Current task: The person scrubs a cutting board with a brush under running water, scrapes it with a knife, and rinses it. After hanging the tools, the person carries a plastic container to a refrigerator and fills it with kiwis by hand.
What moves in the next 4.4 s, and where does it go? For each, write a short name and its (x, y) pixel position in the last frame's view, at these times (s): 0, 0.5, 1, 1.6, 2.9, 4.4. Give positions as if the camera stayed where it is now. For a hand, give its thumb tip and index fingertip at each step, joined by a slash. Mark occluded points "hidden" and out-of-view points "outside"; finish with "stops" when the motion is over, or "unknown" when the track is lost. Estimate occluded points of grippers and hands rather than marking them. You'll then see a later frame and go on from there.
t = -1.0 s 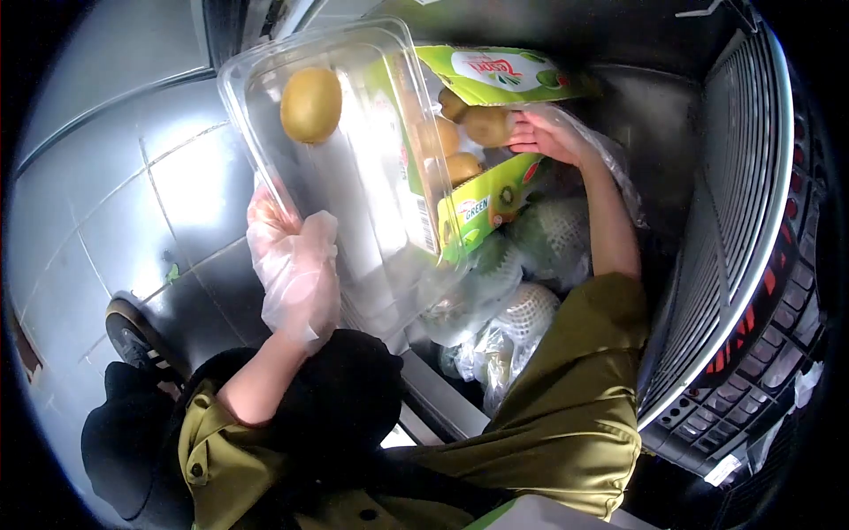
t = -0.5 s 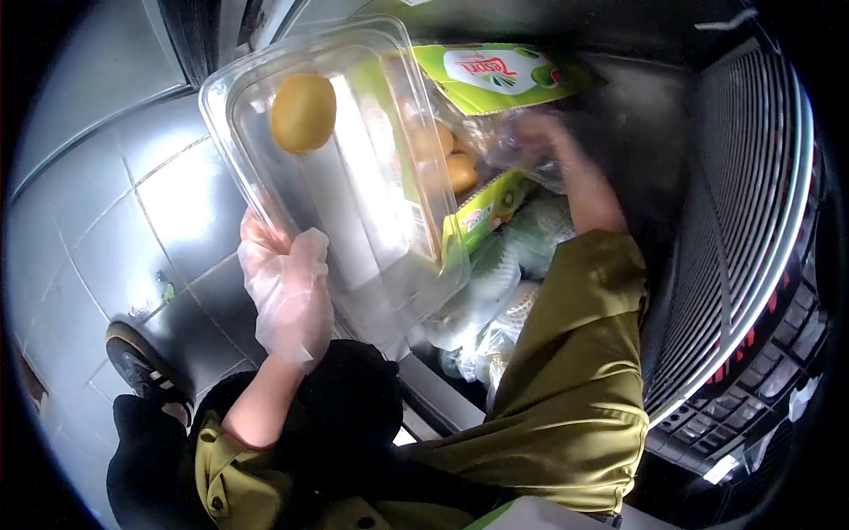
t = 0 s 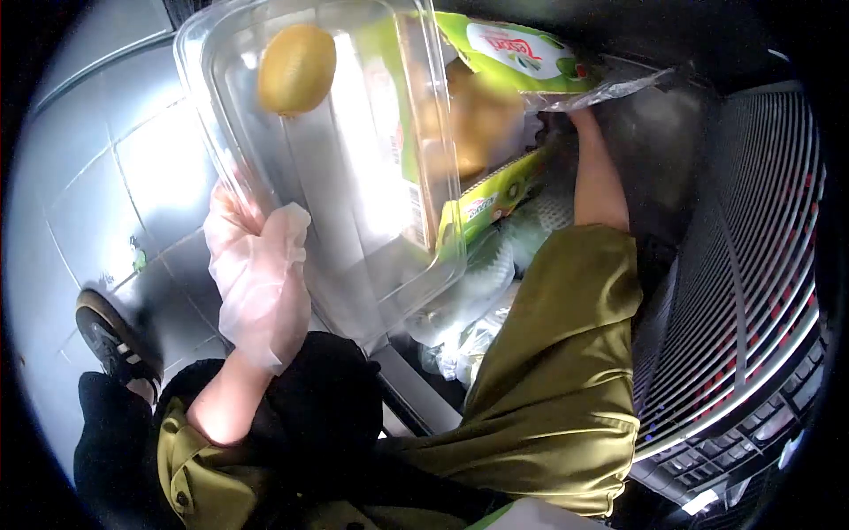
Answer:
clear plastic container: (332, 159) (335, 175) (334, 182) (331, 188) (330, 183) (319, 154)
golden kiwi: hidden hidden hidden (461, 231) (352, 216) (334, 163)
clear plastic liner sheet: (597, 93) (575, 97) (582, 110) (598, 139) (598, 139) (557, 127)
left hand: (295, 212)/(266, 176) (287, 225)/(280, 201) (295, 215)/(304, 222) (292, 226)/(292, 203) (292, 223)/(265, 170) (285, 210)/(264, 148)
right hand: (553, 88)/(559, 82) (559, 92)/(569, 80) (549, 87)/(552, 75) (464, 276)/(459, 184) (499, 192)/(503, 181) (535, 109)/(533, 101)

